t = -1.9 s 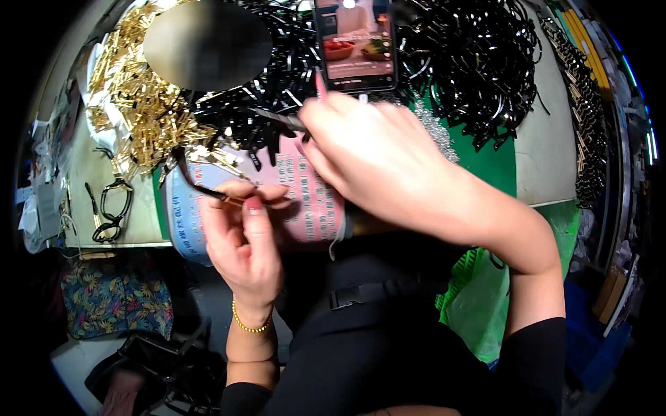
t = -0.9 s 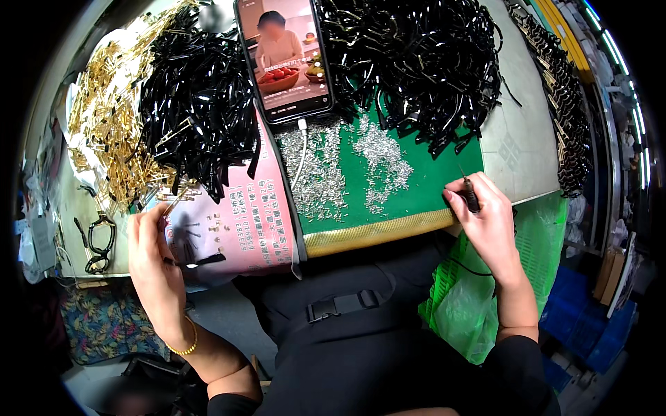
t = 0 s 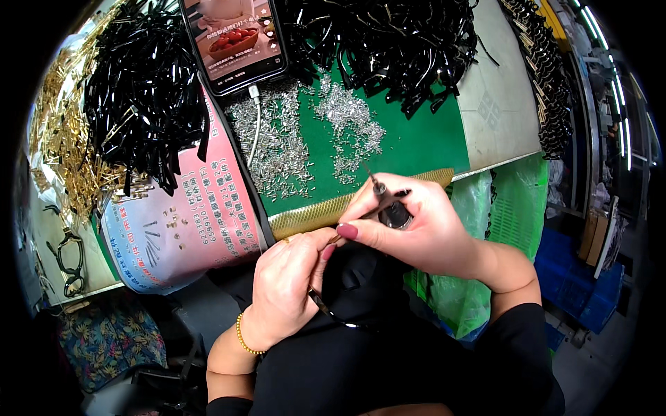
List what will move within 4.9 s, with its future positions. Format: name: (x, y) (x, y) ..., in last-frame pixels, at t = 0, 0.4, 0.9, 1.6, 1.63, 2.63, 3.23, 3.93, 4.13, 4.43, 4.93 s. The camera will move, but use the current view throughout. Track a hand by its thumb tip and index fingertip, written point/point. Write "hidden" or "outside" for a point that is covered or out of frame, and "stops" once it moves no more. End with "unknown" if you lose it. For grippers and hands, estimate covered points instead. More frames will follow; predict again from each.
black electric screwdriver: (391, 209) (378, 201) (396, 191) (374, 215) (374, 218) (478, 40) (292, 214) (373, 190) (373, 188) (363, 191) (317, 209)
black and gold eyeglass temple: (322, 306) (281, 311) (286, 311) (298, 275) (298, 274) hidden (184, 303) (157, 271) (103, 257) (146, 165) (202, 188)
black plastic temple tip: (381, 206) (283, 175) (268, 169) (293, 156) (293, 154) (95, 189) (97, 246) (78, 197) (67, 221) (104, 180) (152, 191)
gold metal temple piece: (333, 240) (286, 220) (282, 216) (291, 205) (291, 205) (139, 202) (147, 202) (160, 202) (135, 208) (177, 173) (212, 199)
black eyeglass frame front: hidden hidden hidden hidden hidden hidden (263, 235) (234, 225) (234, 225) (240, 247) (251, 276)
left hand: (328, 242)/(336, 230) (285, 230)/(287, 206) (286, 228)/(283, 202) (295, 218)/(298, 196) (295, 218)/(298, 196) (154, 215)/(152, 189) (167, 233)/(157, 201) (160, 206)/(167, 172) (138, 208)/(142, 183) (183, 183)/(184, 170) (215, 203)/(217, 191)
right hand: (346, 231)/(346, 225) (387, 210)/(370, 186) (398, 206)/(362, 190) (367, 230)/(326, 195) (362, 229)/(322, 193) (452, 38)/(467, 27) (273, 242)/(263, 212) (379, 210)/(329, 187) (377, 207)/(325, 182) (375, 208)/(315, 181) (333, 228)/(268, 216)

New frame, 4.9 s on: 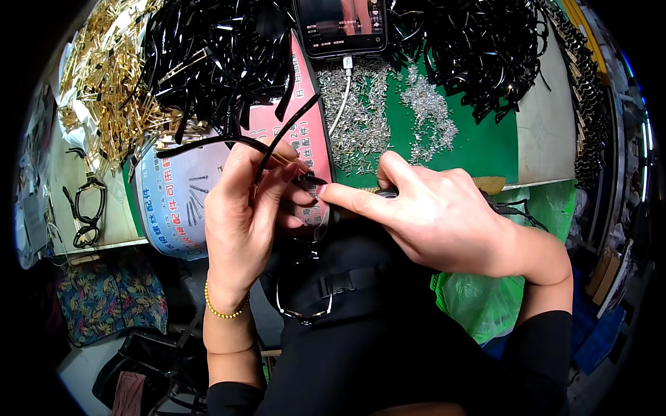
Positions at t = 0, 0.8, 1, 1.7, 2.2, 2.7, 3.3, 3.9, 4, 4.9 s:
black electric screwdriver: (387, 192) (378, 184) (378, 186) (375, 179) (441, 180) (445, 182) hidden hidden hidden hidden
black and gold eyeglass temple: (271, 149) (292, 150) (293, 150) (293, 141) (155, 156) (196, 226) (244, 285) (313, 279) (245, 259) hidden
black plastic temple tip: (213, 140) (235, 137) (236, 141) (235, 125) (172, 49) (172, 49) (141, 59) (125, 101) (121, 86) (126, 104)
gold metal temple piece: (285, 161) (296, 159) (296, 161) (271, 111) (252, 75) (252, 75) (239, 49) (215, 62) (214, 60) (221, 59)
black eyeglass frame front: (310, 250) (309, 252) (311, 252) (314, 248) (291, 173) (291, 173) (287, 135) (281, 135) (282, 133) (287, 133)
left hand: (283, 167)/(287, 155) (284, 169)/(293, 163) (292, 174)/(295, 170) (286, 167)/(293, 155) (145, 165)/(180, 115) (248, 257)/(244, 259) (309, 236)/(291, 228) (300, 224)/(296, 221) (298, 223)/(297, 219) (302, 225)/(300, 217)
right hand: (396, 214)/(338, 190) (384, 202)/(329, 178) (382, 198)/(328, 178) (369, 190)/(344, 161) (444, 198)/(402, 168) (431, 202)/(388, 167) (389, 221)/(331, 202) (387, 220)/(332, 201) (387, 220)/(332, 200) (392, 223)/(330, 198)

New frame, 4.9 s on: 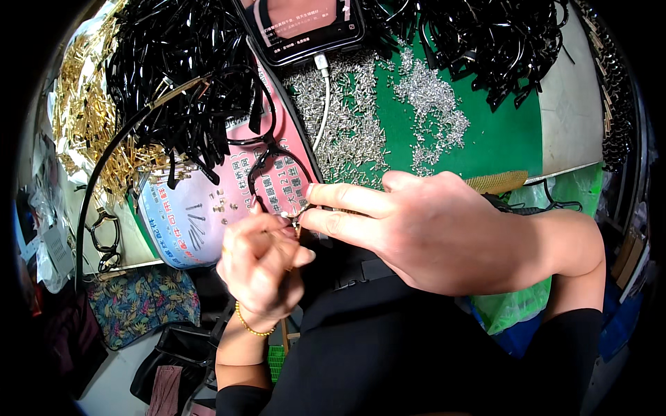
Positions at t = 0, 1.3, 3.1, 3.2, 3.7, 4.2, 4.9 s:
black electric screwdriver: hidden (426, 200) (444, 18) (470, 31) (547, 96) (482, 194) (482, 177)
black plastic temple tip: (98, 172) (108, 279) hidden hidden hidden hidden hidden
gold metal temple piece: (177, 92) (144, 303) hidden hidden hidden hidden hidden
gold metal temple piece: hidden hidden (289, 183) (290, 182) (317, 190) (389, 222) (343, 209)
black plastic temple tip: hidden hidden hidden hidden (513, 98) (463, 182) (355, 144)
left hand: (302, 238)/(294, 236) (175, 297)/(155, 272) (287, 200)/(286, 192) (284, 203)/(284, 194) (309, 208)/(321, 181) (391, 239)/(401, 197) (348, 216)/(355, 196)
right hand: (395, 234)/(323, 214) (406, 210)/(390, 196) (473, 39)/(472, 33) (490, 51)/(491, 46) (518, 111)/(509, 111) (425, 194)/(425, 183) (466, 194)/(435, 168)

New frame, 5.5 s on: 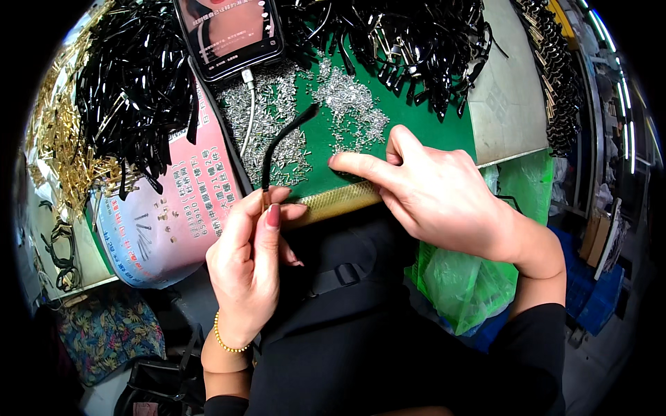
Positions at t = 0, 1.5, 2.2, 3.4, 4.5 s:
black electric screwdriver: hidden hidden hidden (396, 221) (448, 164)
gold metal temple piece: (266, 201) (295, 209) (280, 200) (301, 193) (94, 228)
black plastic temple tip: (276, 141) (306, 148) (289, 140) (321, 140) (91, 193)
left hand: (270, 210)/(277, 188) (301, 218)/(301, 189) (286, 212)/(289, 188) (303, 209)/(298, 179) (97, 219)/(90, 213)
right hand: (387, 185)/(348, 162) (400, 192)/(361, 171) (395, 192)/(355, 170) (356, 221)/(327, 188) (389, 207)/(380, 163)

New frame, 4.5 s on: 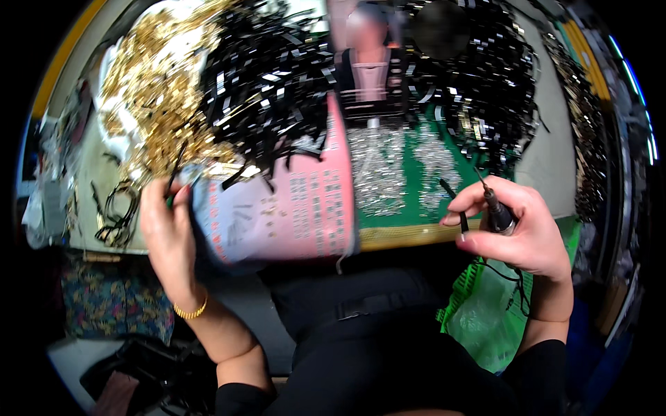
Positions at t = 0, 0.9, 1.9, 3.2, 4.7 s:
black electric screwdriver: (498, 213) (498, 216) (457, 244) hidden (497, 108)
gold metal temple piece: (169, 202) (355, 299) hidden hidden hidden
black plastic temple tip: (176, 168) hidden (405, 307) (337, 222) (292, 206)
black plastic temple tip: (456, 203) (497, 212) (456, 240) (351, 166) (246, 156)
gold metal temple piece: hidden hidden (400, 265) (352, 220) hidden
left hand: (175, 195)/(169, 187) (328, 270)/(330, 275) (394, 267)/(400, 256) (350, 231)/(358, 209) (304, 215)/(298, 189)
right hand: (459, 238)/(456, 208) (473, 217)/(478, 218) (421, 255)/(416, 249) (448, 235)/(425, 211) (492, 121)/(504, 119)

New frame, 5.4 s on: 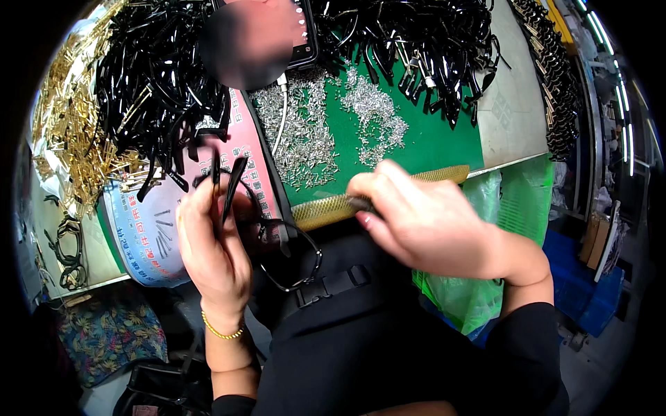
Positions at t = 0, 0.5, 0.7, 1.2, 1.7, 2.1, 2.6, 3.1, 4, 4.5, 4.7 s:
black electric screwdriver: (364, 206) (399, 184) (399, 183) (389, 202) (342, 200) (343, 199) (335, 195) (329, 198) (401, 183) (387, 185) (379, 203)
gold metal temple piece: hidden hidden hidden hidden hidden hidden hidden hidden (149, 231) (232, 256) (260, 262)
black plastic temple tip: (233, 187) (123, 228) (117, 218) (236, 169) (259, 185) (288, 188) (263, 172) (263, 167) (97, 196) (216, 325) (262, 353)
black plastic temple tip: (215, 166) (71, 208) (72, 210) (166, 167) (187, 179) (216, 216) (187, 173) (184, 166) (117, 99) (117, 99) hidden
gold metal temple piece: (216, 191) (150, 205) (146, 196) (228, 185) (247, 185) (248, 183) (250, 181) (246, 179) (195, 110) (195, 110) (202, 109)
black eyeglass frame front: (262, 222) (276, 206) (276, 206) (275, 256) (278, 265) (281, 266) (279, 264) (277, 266) (247, 193) stops
left hand: (220, 204)/(219, 177) (160, 213)/(172, 184) (156, 202)/(157, 171) (231, 190)/(237, 168) (242, 199)/(251, 184) (246, 217)/(258, 191) (248, 194)/(253, 185) (244, 194)/(251, 177) (95, 228)/(130, 164) (207, 271)/(194, 269) (279, 279)/(265, 286)
right hand: (368, 222)/(357, 193) (400, 203)/(353, 181) (393, 201)/(352, 180) (376, 222)/(317, 203) (357, 215)/(294, 207) (353, 216)/(295, 206) (344, 207)/(284, 193) (331, 201)/(281, 189) (401, 198)/(357, 176) (392, 194)/(341, 174) (374, 220)/(311, 202)

